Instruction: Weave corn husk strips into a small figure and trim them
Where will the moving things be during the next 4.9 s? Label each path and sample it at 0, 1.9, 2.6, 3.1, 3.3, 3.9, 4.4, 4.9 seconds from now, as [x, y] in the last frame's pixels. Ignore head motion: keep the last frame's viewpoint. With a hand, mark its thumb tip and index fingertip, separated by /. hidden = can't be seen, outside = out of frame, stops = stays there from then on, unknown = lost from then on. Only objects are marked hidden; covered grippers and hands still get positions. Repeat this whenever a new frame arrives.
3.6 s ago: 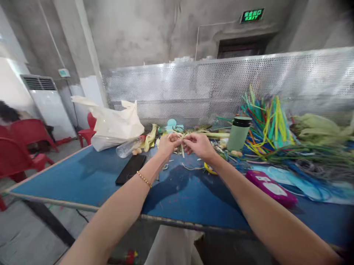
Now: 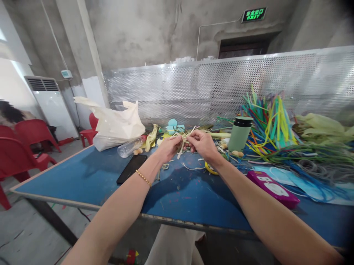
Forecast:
left hand: [186, 135]/[184, 141] [185, 136]/[179, 141] [189, 136]/[180, 140] [189, 134]/[180, 139] [187, 134]/[179, 139] [188, 136]/[178, 142] [184, 131]/[185, 138] [190, 145]/[185, 145]
right hand: [184, 137]/[189, 140] [184, 136]/[189, 139] [183, 136]/[186, 139] [183, 134]/[186, 138] [183, 135]/[187, 138] [183, 136]/[187, 139] [189, 132]/[195, 134] [184, 137]/[190, 142]

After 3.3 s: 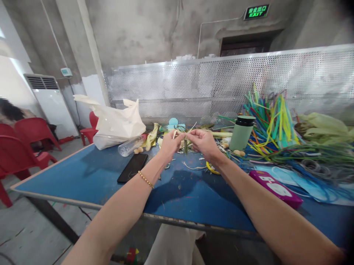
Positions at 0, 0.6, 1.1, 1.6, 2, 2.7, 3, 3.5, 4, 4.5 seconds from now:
left hand: [189, 133]/[180, 139] [189, 135]/[180, 142] [186, 130]/[187, 137] [192, 145]/[187, 144] [190, 145]/[182, 146] [187, 144]/[184, 144] [190, 145]/[184, 145] [190, 146]/[187, 144] stops
right hand: [185, 134]/[189, 137] [184, 135]/[188, 138] [191, 131]/[197, 134] [186, 137]/[192, 142] [186, 140]/[185, 141] [186, 139]/[185, 140] [187, 139]/[186, 144] [188, 140]/[188, 145] [188, 139]/[190, 146] [188, 138]/[193, 146]

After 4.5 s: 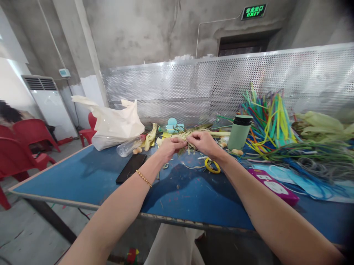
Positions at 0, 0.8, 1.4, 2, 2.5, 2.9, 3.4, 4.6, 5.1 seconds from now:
left hand: [190, 144]/[186, 145] [187, 141]/[184, 137] [188, 142]/[185, 139] [189, 142]/[185, 140] [191, 139]/[186, 142] [194, 142]/[189, 145] [191, 148]/[190, 149] [189, 146]/[187, 150] [190, 144]/[187, 147]
right hand: [186, 137]/[192, 145] [184, 136]/[186, 138] [185, 135]/[187, 138] [186, 136]/[185, 138] [186, 136]/[185, 137] [189, 134]/[187, 131] [190, 134]/[192, 137] [181, 141]/[181, 143] [187, 134]/[188, 139]

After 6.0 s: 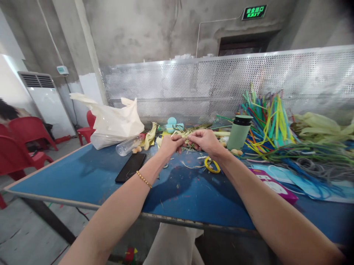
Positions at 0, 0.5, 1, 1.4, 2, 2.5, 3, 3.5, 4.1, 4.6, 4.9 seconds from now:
left hand: [188, 139]/[186, 145] [191, 139]/[187, 143] [186, 137]/[184, 141] [183, 135]/[182, 137] [183, 137]/[182, 140] [187, 142]/[186, 145] [189, 142]/[188, 145] [190, 143]/[186, 146] [187, 145]/[185, 147] [189, 146]/[186, 145] [189, 143]/[184, 143]
right hand: [185, 137]/[189, 142] [187, 139]/[189, 141] [184, 135]/[188, 140] [180, 139]/[185, 145] [183, 139]/[181, 139] [186, 136]/[188, 139] [183, 137]/[188, 140] stops

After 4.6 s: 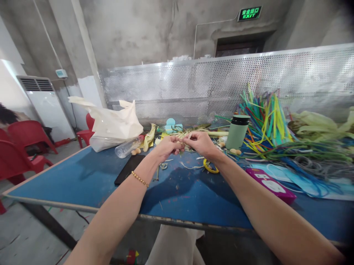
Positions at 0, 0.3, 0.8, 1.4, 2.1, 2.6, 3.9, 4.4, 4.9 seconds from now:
left hand: [188, 147]/[184, 146] [188, 144]/[183, 144] [182, 141]/[180, 143] [180, 141]/[180, 142] [181, 144]/[180, 143] [187, 147]/[183, 147] [182, 147]/[179, 147] stops
right hand: [180, 140]/[186, 145] [181, 138]/[187, 142] [180, 139]/[184, 143] [183, 143]/[187, 146] [181, 140]/[181, 143] [183, 141]/[183, 141] [184, 137]/[181, 138] [186, 134]/[182, 129] [183, 140]/[182, 142]

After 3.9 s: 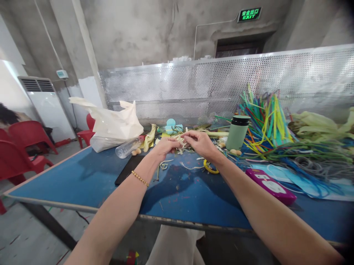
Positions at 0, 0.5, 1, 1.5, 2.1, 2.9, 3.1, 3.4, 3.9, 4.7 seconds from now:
woven corn husk figure: [180, 140] [182, 140] [181, 141] [182, 142] [183, 144] [182, 146] [183, 146] [183, 147] [183, 146] [182, 140]
left hand: [182, 147]/[180, 148] [182, 146]/[180, 146] [183, 146]/[181, 146] [183, 147]/[180, 147] [186, 149]/[182, 149] [185, 151]/[181, 152] [185, 151]/[183, 152] [185, 154]/[183, 154] [186, 152]/[183, 152] [185, 145]/[182, 146]
right hand: [184, 138]/[181, 139] [187, 135]/[182, 129] [183, 141]/[182, 142] [189, 140]/[183, 141] [187, 143]/[188, 145] [185, 145]/[186, 145] [186, 146]/[184, 143] [186, 149]/[182, 147] [184, 144]/[185, 146] [184, 137]/[186, 139]

